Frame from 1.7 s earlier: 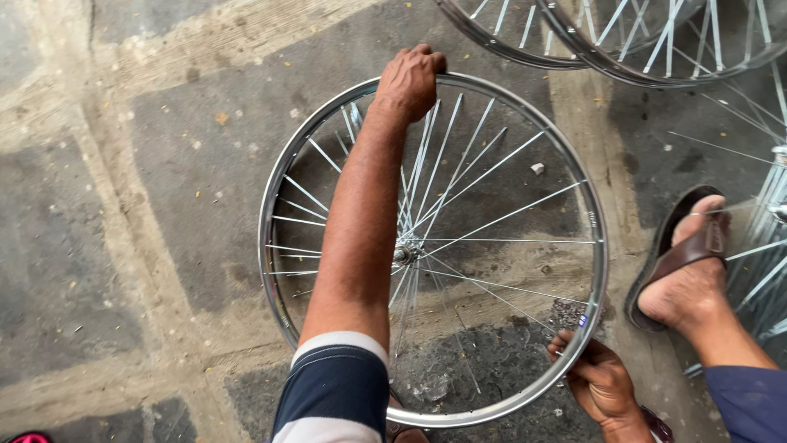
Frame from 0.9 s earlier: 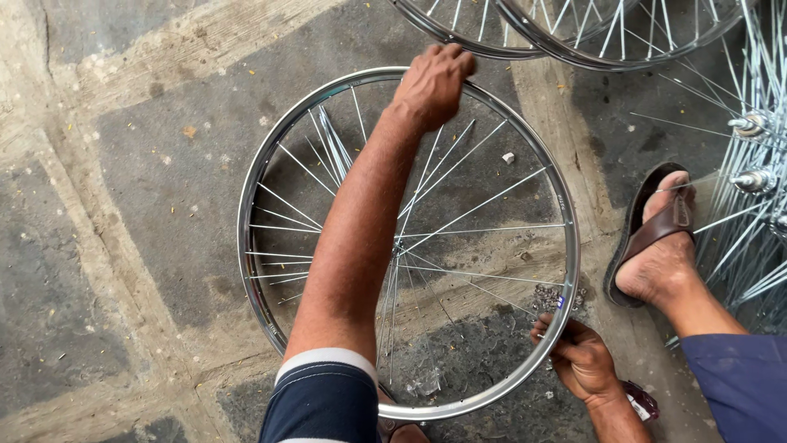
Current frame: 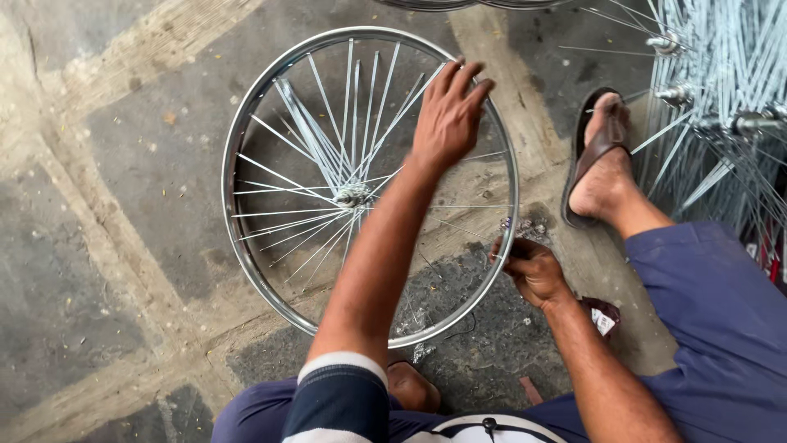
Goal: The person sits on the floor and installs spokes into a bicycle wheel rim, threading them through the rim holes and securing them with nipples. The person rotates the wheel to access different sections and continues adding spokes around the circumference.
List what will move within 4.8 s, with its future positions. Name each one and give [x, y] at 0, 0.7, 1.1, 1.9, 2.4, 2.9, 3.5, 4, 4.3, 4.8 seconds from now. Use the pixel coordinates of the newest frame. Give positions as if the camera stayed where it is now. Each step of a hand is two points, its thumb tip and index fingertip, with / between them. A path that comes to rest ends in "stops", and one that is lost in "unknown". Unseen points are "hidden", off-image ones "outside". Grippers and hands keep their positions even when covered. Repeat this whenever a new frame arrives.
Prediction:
silver spoked bicycle wheel: [370, 188] [358, 181] [346, 201] [339, 195] [335, 202] [336, 201] [335, 207] [337, 194] [336, 203] [331, 210]
left hand: [476, 101]/[486, 81] [477, 82]/[480, 79] [480, 257]/[481, 251] [476, 253]/[489, 255] [477, 252]/[488, 256] [484, 246]/[485, 240] [491, 247]/[485, 238] [487, 248]/[484, 241] [483, 243]/[477, 251] [481, 249]/[478, 253]
right hand: [503, 256]/[499, 241] [496, 250]/[491, 239] [497, 262]/[496, 246] [499, 255]/[498, 247] [497, 260]/[497, 251] [497, 259]/[497, 255] [497, 261]/[497, 247] [505, 251]/[508, 248] [516, 236]/[515, 231] [530, 261]/[527, 255]

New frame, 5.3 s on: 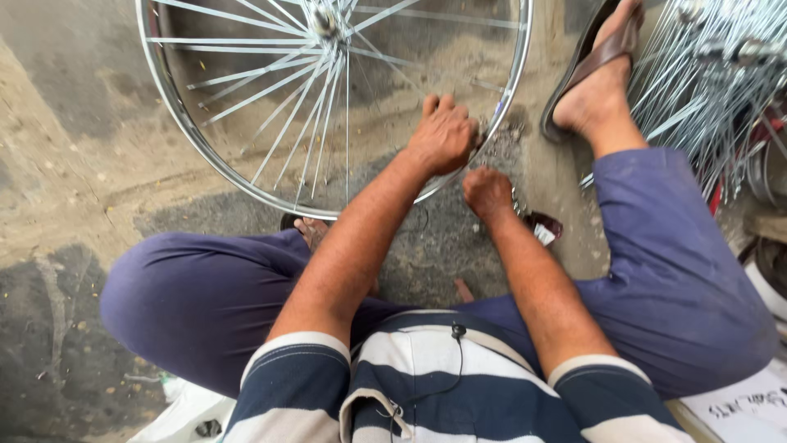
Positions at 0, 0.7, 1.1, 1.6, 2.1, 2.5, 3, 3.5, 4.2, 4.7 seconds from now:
silver spoked bicycle wheel: [334, 34] [349, 24] [348, 28] [346, 29] [339, 32] [337, 30] [334, 39] [330, 35] [371, 56] [361, 59]
left hand: [471, 137]/[468, 136] [475, 138]/[471, 143] [474, 138]/[463, 148] [382, 101]/[332, 93] [368, 99]/[359, 96] [422, 57]/[399, 59] [345, 115]/[334, 103] [414, 119]/[403, 92] [352, 140]/[351, 140] [347, 105]/[358, 113]
right hand: [471, 182]/[473, 187] [490, 178]/[488, 167] [487, 152]/[488, 144] [489, 151]/[497, 142] [486, 153]/[492, 144] [477, 163]/[479, 156] [475, 167]/[474, 160] [474, 165]/[471, 157] [494, 150]/[496, 146] [491, 155]/[492, 148]

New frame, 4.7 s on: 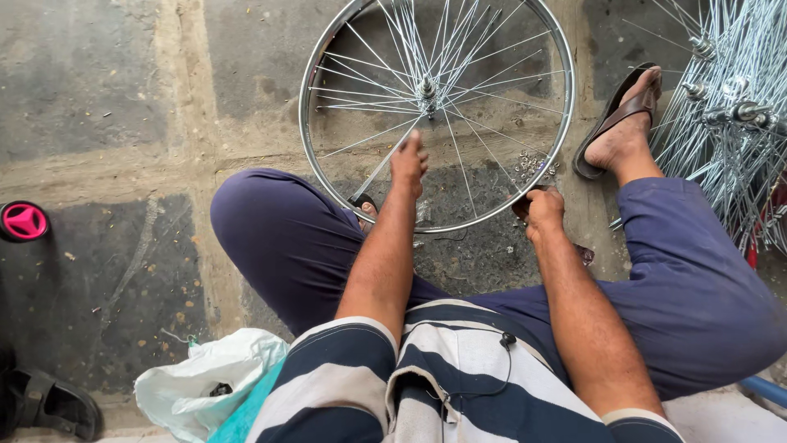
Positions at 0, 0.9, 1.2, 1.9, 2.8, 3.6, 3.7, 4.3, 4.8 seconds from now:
silver spoked bicycle wheel: [437, 98] [440, 100] [441, 96] [425, 94] [419, 98] [417, 96] [418, 94] [439, 94] [440, 99]
left hand: [417, 131]/[421, 142] [431, 148]/[429, 154] [455, 171]/[450, 182] [482, 192]/[475, 202] [492, 183]/[482, 193] [497, 190]/[487, 195] [500, 190]/[493, 195] [515, 198]/[506, 201] [512, 200]/[502, 205]
right hand: [530, 193]/[532, 188] [540, 189]/[541, 184] [538, 190]/[540, 181] [523, 192]/[524, 188] [502, 204]/[513, 199] [497, 209]/[500, 203] [498, 210]/[501, 203] [549, 191]/[553, 188] [546, 182]/[547, 182]

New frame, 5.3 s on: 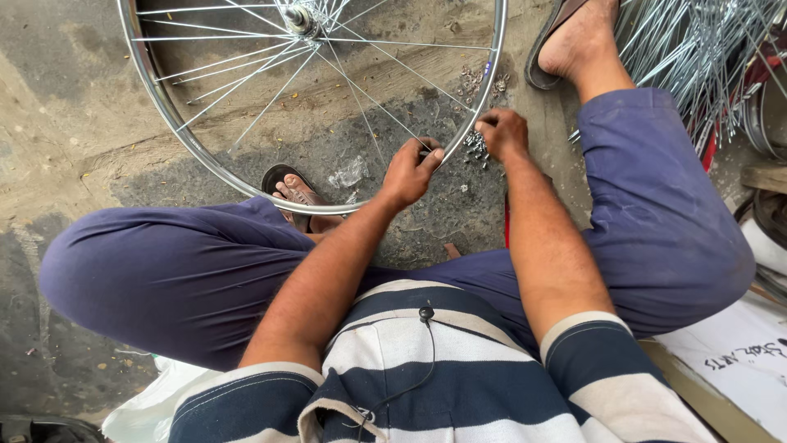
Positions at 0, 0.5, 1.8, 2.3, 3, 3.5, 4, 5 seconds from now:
silver spoked bicycle wheel: [312, 32] [309, 44] [328, 20] [332, 27] [328, 32] [323, 42] [307, 44] [303, 49]
left hand: [442, 154]/[434, 156] [437, 158]/[427, 162] [460, 124]/[438, 141] [453, 136]/[452, 124] [449, 136]/[455, 125] [406, 150]/[402, 149] [436, 117]/[433, 113] [437, 125]/[437, 133]
right hand: [480, 128]/[480, 125] [472, 136]/[481, 141] [486, 126]/[485, 128] [466, 125]/[465, 123] [457, 138]/[459, 130] [442, 162]/[441, 153] [439, 170]/[448, 162] [447, 153]/[464, 151]

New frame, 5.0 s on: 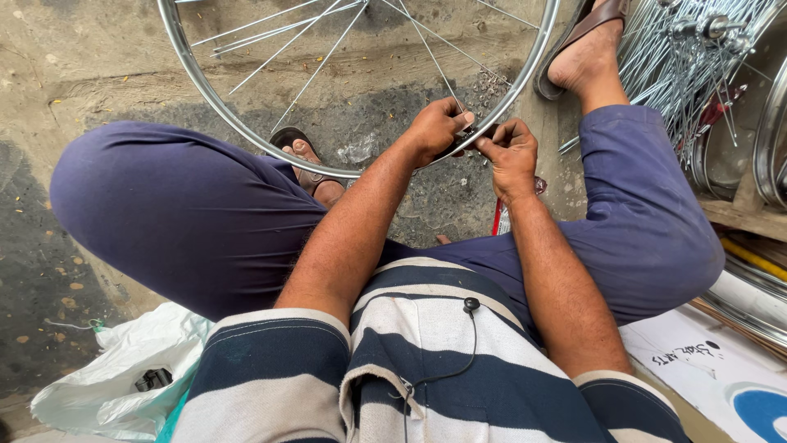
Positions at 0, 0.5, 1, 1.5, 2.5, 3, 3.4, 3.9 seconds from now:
silver spoked bicycle wheel: [359, 12] [358, 11] outside outside outside outside stops
left hand: [471, 112]/[467, 121] [472, 113]/[468, 122] [475, 124]/[473, 126] [473, 119]/[458, 129] [489, 104]/[471, 97] [470, 135]/[470, 124] [486, 122]/[482, 124] [491, 128]/[491, 125]
right hand: [478, 139]/[496, 139] [476, 135]/[490, 139] [474, 134]/[475, 130] [472, 134]/[477, 128] [468, 142]/[482, 125] [470, 145]/[486, 124] [475, 143]/[497, 121] [480, 141]/[501, 119]

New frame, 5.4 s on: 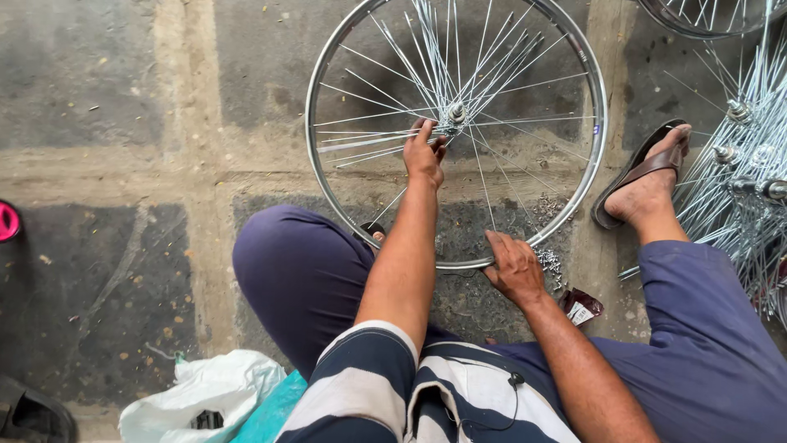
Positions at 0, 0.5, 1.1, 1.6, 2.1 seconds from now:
silver spoked bicycle wheel: [456, 121] [462, 119] [468, 122] [462, 134] [492, 126]
left hand: [427, 125]/[424, 121] [428, 122]/[428, 117] [484, 187]/[477, 202] [512, 201]/[506, 194] [548, 229]/[540, 238]
right hand: [490, 267]/[490, 231] [505, 258]/[508, 224] [519, 241]/[525, 200] [515, 242]/[518, 229] [590, 222]/[603, 204]

